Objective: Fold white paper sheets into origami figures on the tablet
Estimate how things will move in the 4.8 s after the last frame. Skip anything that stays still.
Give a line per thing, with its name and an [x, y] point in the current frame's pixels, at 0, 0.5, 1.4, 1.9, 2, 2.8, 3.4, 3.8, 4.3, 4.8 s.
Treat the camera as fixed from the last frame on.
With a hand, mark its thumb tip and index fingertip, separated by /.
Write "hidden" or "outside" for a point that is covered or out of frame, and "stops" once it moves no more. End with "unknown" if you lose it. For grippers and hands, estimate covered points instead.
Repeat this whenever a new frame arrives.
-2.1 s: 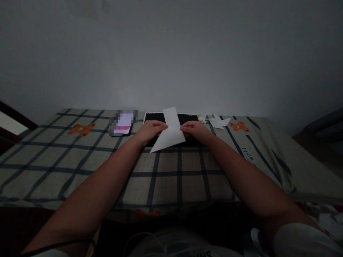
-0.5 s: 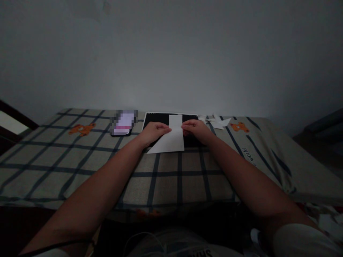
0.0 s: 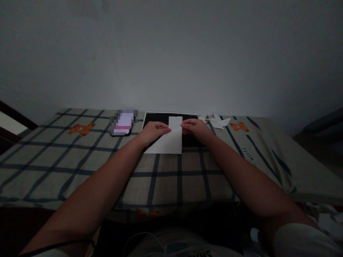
folded white paper sheet: [169, 141] [169, 143] [169, 139] [169, 137] [169, 137] [168, 133] [167, 130] [168, 134] [169, 138] [169, 141]
left hand: [172, 131]/[170, 130] [173, 133]/[170, 131] [171, 129]/[169, 129] [170, 127]/[169, 127] [170, 127]/[169, 127] [167, 123]/[166, 123] [165, 120]/[164, 121] [167, 124]/[165, 125] [169, 128]/[168, 128] [170, 128]/[169, 129]
right hand: [182, 126]/[181, 126] [182, 124]/[182, 124] [180, 127]/[180, 128] [179, 130]/[179, 132] [179, 130]/[179, 131] [179, 132]/[179, 133] [179, 135]/[179, 133] [179, 129]/[178, 129] stops

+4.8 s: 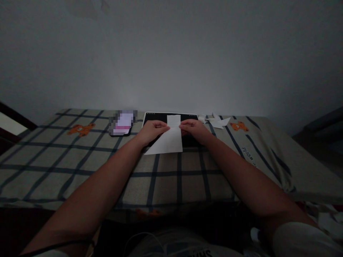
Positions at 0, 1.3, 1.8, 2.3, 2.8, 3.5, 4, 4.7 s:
folded white paper sheet: [169, 141] [167, 144] [170, 139] [169, 136] [168, 134] [167, 131] [165, 129] [169, 135]
left hand: [170, 128]/[169, 129] [172, 131]/[169, 133] [171, 130]/[169, 130] [169, 125]/[167, 127] [168, 124]/[166, 125] [166, 121]/[164, 122] [163, 119]/[161, 120] [168, 124]/[167, 125]
right hand: [180, 127]/[179, 127] [182, 122]/[180, 125] [180, 127]/[179, 128] [179, 128]/[179, 132] [179, 133]/[179, 132] [178, 133]/[179, 132] [180, 135]/[176, 131] [180, 128]/[180, 131]

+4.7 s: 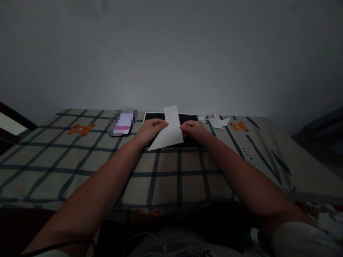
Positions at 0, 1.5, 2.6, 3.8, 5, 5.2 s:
folded white paper sheet: [169, 135] [169, 144] [173, 142] [171, 148] [172, 151] [169, 151]
left hand: [168, 124]/[167, 125] [173, 133]/[171, 136] [172, 133]/[176, 123] [170, 125]/[170, 126] [170, 128]/[171, 130] [170, 128]/[170, 129]
right hand: [180, 129]/[180, 131] [183, 121]/[182, 125] [182, 120]/[180, 124] [179, 125]/[177, 122] [179, 125]/[183, 129] [178, 127]/[182, 130]

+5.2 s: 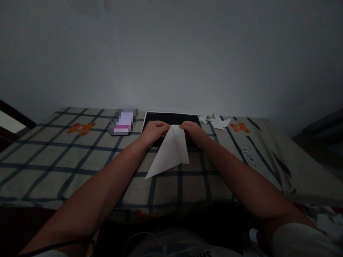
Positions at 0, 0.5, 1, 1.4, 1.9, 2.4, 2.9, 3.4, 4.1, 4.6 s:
folded white paper sheet: [170, 151] [164, 152] [162, 152] [163, 148] [163, 146] [163, 146] [164, 146] [163, 145] stops

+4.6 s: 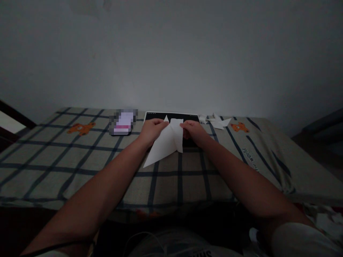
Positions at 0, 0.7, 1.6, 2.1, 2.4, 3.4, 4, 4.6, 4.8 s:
folded white paper sheet: [165, 143] [173, 141] [174, 138] [175, 139] [175, 138] [175, 138] [173, 134] stops
left hand: [169, 123]/[167, 125] [173, 133]/[176, 129] [174, 136]/[177, 131] [174, 136]/[176, 130] stops
right hand: [180, 124]/[183, 130] [182, 125]/[184, 131] [185, 129]/[186, 133] [185, 129]/[187, 132] [181, 127]/[186, 135] stops

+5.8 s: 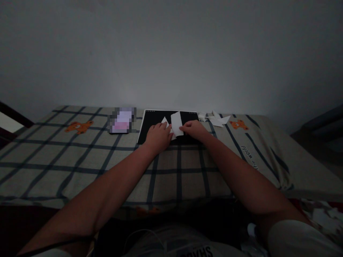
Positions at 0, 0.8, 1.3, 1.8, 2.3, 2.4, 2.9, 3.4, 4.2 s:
folded white paper sheet: [169, 127] [167, 125] [166, 124] [165, 123] [165, 124] [167, 125] [165, 126] [164, 125] [166, 120]
left hand: [173, 134]/[172, 126] [173, 132]/[172, 130] [171, 132]/[171, 129] [171, 132]/[171, 129] [170, 132]/[171, 127] [170, 132]/[169, 125] [171, 135]/[166, 121] [164, 123]/[164, 121] [159, 114]/[161, 109]
right hand: [181, 128]/[183, 133] [183, 129]/[185, 133] [181, 129]/[183, 133] [184, 131]/[185, 134] [186, 128]/[188, 130] [187, 126]/[189, 128] [180, 130]/[181, 127] [185, 128]/[182, 127] [179, 128]/[176, 115]

